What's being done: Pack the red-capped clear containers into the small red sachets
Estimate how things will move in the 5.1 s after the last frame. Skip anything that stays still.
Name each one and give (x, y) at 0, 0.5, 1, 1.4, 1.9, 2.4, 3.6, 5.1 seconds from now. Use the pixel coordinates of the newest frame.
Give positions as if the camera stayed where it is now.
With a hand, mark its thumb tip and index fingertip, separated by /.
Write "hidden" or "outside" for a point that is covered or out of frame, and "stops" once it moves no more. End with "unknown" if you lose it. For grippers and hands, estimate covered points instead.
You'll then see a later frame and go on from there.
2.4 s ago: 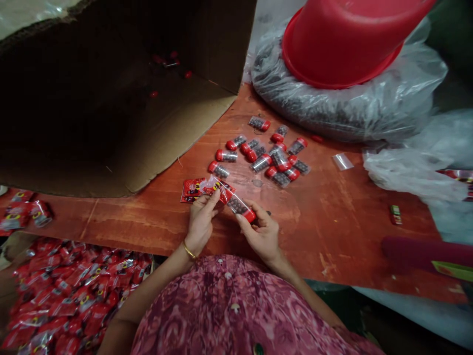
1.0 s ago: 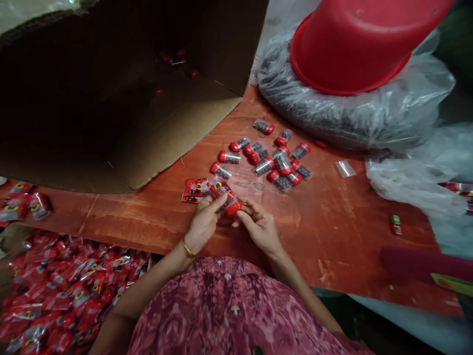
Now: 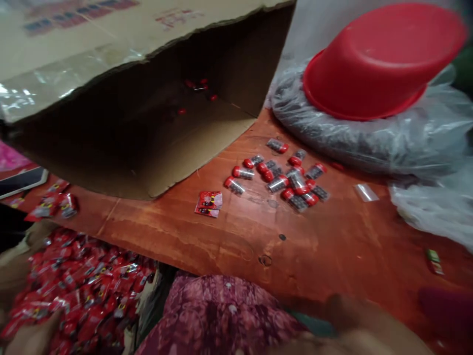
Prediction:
red-capped clear container: (235, 185) (232, 184) (248, 197) (253, 197) (253, 197) (253, 197) (249, 235) (242, 218)
small red sachet: hidden hidden (207, 202) (208, 203) (218, 204) (235, 223) (221, 221) (225, 208)

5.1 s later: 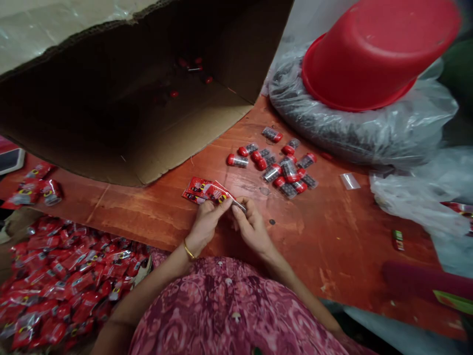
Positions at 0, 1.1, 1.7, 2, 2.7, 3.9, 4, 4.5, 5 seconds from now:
small red sachet: (220, 194) (120, 199) (125, 198) stops
red-capped clear container: (289, 170) (273, 175) (240, 199) (237, 196) (245, 194) (251, 195) (252, 196) (249, 210) (238, 210)
small red sachet: hidden hidden (201, 186) (202, 187) (209, 188) (215, 195) (218, 196) (219, 197) (221, 201)
left hand: (233, 198)/(231, 205) (140, 202)/(130, 212) (205, 186)/(197, 184) (200, 185)/(197, 185) (213, 192)/(211, 190) (216, 186)/(213, 195) (217, 187)/(214, 197) (219, 188)/(215, 199) (224, 194)/(221, 206)
right hand: (234, 206)/(233, 207) (279, 185)/(276, 173) (249, 193)/(252, 188) (237, 194)/(244, 188) (216, 188)/(213, 191) (247, 202)/(248, 194) (249, 203)/(255, 191) (260, 208)/(249, 211) (249, 209)/(237, 211)

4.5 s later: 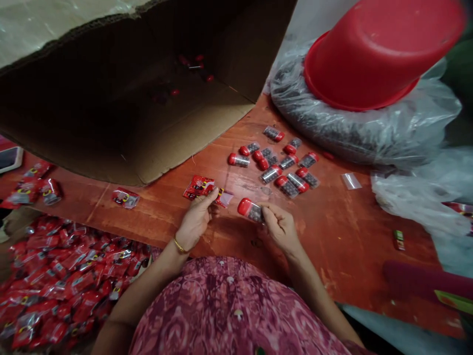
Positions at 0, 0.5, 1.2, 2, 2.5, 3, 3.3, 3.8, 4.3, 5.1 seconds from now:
red-capped clear container: (251, 210) (240, 210) (232, 206) (226, 195) hidden hidden hidden hidden hidden hidden
small red sachet: (221, 197) (223, 201) (216, 196) (217, 190) (160, 194) (139, 200) stops
red-capped clear container: (239, 160) (239, 160) (239, 160) (239, 160) (237, 158) (240, 179) (240, 179) (245, 180) (245, 180) (245, 198)
small red sachet: hidden hidden hidden hidden hidden hidden (203, 185) (215, 189) (218, 195) (215, 194)
left hand: (221, 188)/(216, 199) (226, 193)/(222, 205) (232, 200)/(229, 204) (227, 191)/(227, 197) (173, 201)/(165, 212) (198, 186)/(191, 182) (200, 179)/(199, 181) (211, 187)/(208, 182) (217, 198)/(216, 202) (214, 188)/(214, 194)
right hand: (262, 208)/(251, 211) (251, 209)/(239, 211) (241, 203)/(231, 205) (229, 201)/(227, 194) (233, 165)/(235, 155) (240, 187)/(242, 175) (239, 188)/(241, 175) (219, 185)/(219, 197) (223, 194)/(218, 200) (255, 197)/(244, 198)

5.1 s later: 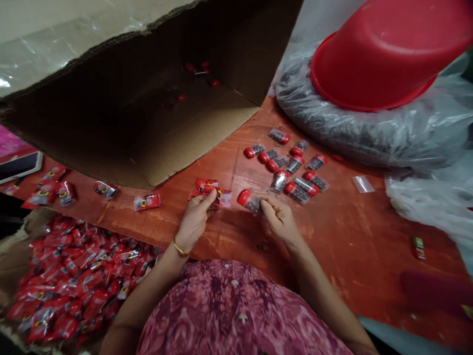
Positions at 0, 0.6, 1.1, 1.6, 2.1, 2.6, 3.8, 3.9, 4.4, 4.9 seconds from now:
red-capped clear container: (250, 201) (240, 221) (236, 209) (228, 200) hidden hidden hidden hidden hidden hidden
small red sachet: (220, 197) (221, 206) (218, 194) (218, 186) (183, 197) (135, 215) stops
red-capped clear container: (253, 151) (253, 151) (253, 151) (253, 151) (253, 151) (241, 178) (248, 197) (248, 197) (244, 197) (243, 210)
left hand: (219, 191)/(219, 197) (227, 199)/(226, 205) (231, 198)/(223, 197) (230, 191)/(228, 198) (190, 195)/(189, 198) (150, 216)/(144, 231) (221, 201)/(220, 212) (221, 202)/(219, 208) (211, 190)/(208, 199) (217, 191)/(214, 200)
right hand: (261, 200)/(249, 201) (248, 215)/(241, 222) (246, 210)/(236, 210) (237, 202)/(234, 200) (234, 181)/(236, 182) (236, 185)/(236, 174) (228, 196)/(231, 210) (226, 201)/(226, 214) (245, 205)/(246, 192) (245, 222)/(243, 203)

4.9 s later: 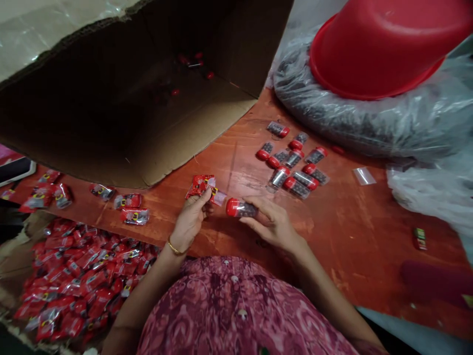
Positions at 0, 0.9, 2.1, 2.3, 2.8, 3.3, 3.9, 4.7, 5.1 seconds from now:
red-capped clear container: (241, 208) (236, 211) (199, 203) hidden hidden hidden hidden hidden hidden
small red sachet: (214, 194) (214, 193) (190, 199) (188, 200) (124, 210) (122, 219) stops
red-capped clear container: (265, 151) (265, 151) (265, 151) (265, 151) (262, 150) (243, 176) (243, 177) (245, 176) (242, 178)
small red sachet: hidden hidden hidden hidden hidden hidden (203, 185) (214, 189) (209, 192)
left hand: (214, 189)/(211, 197) (226, 200)/(221, 195) (195, 197)/(196, 198) (202, 200)/(203, 201) (133, 209)/(134, 204) (157, 201)/(166, 209) (201, 183)/(201, 185) (214, 196)/(216, 204) (210, 187)/(207, 192)
right hand: (244, 219)/(241, 201) (236, 219)/(233, 202) (198, 205)/(198, 203) (198, 206)/(200, 203) (258, 153)/(267, 144) (237, 189)/(243, 174) (237, 190)/(239, 178) (225, 184)/(229, 199) (241, 181)/(230, 173)

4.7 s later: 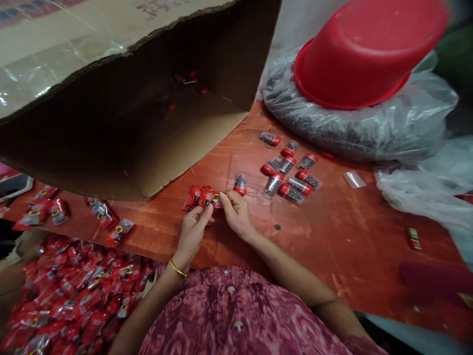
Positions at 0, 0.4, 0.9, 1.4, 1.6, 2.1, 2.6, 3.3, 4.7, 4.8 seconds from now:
red-capped clear container: (241, 184) (238, 187) (237, 196) (239, 199) (240, 204) (240, 205) (237, 214) (230, 205) (233, 207) (236, 204)
small red sachet: (211, 198) (206, 202) (207, 199) (210, 197) (211, 198) (212, 197) (219, 203) (213, 187) (204, 189) (207, 189)
left hand: (212, 206)/(214, 214) (207, 197)/(205, 202) (208, 195)/(205, 202) (210, 193)/(208, 199) (212, 193)/(209, 199) (211, 192)/(209, 198) (221, 199)/(221, 206) (224, 194)/(222, 199) (206, 187)/(205, 194) (207, 187)/(207, 192)
right hand: (221, 193)/(226, 208) (238, 189)/(227, 182) (243, 199)/(235, 187) (248, 203)/(239, 205) (250, 205)/(237, 206) (252, 212)/(242, 204) (248, 208)/(242, 217) (239, 203)/(233, 207) (242, 209)/(235, 205) (246, 209)/(238, 200)

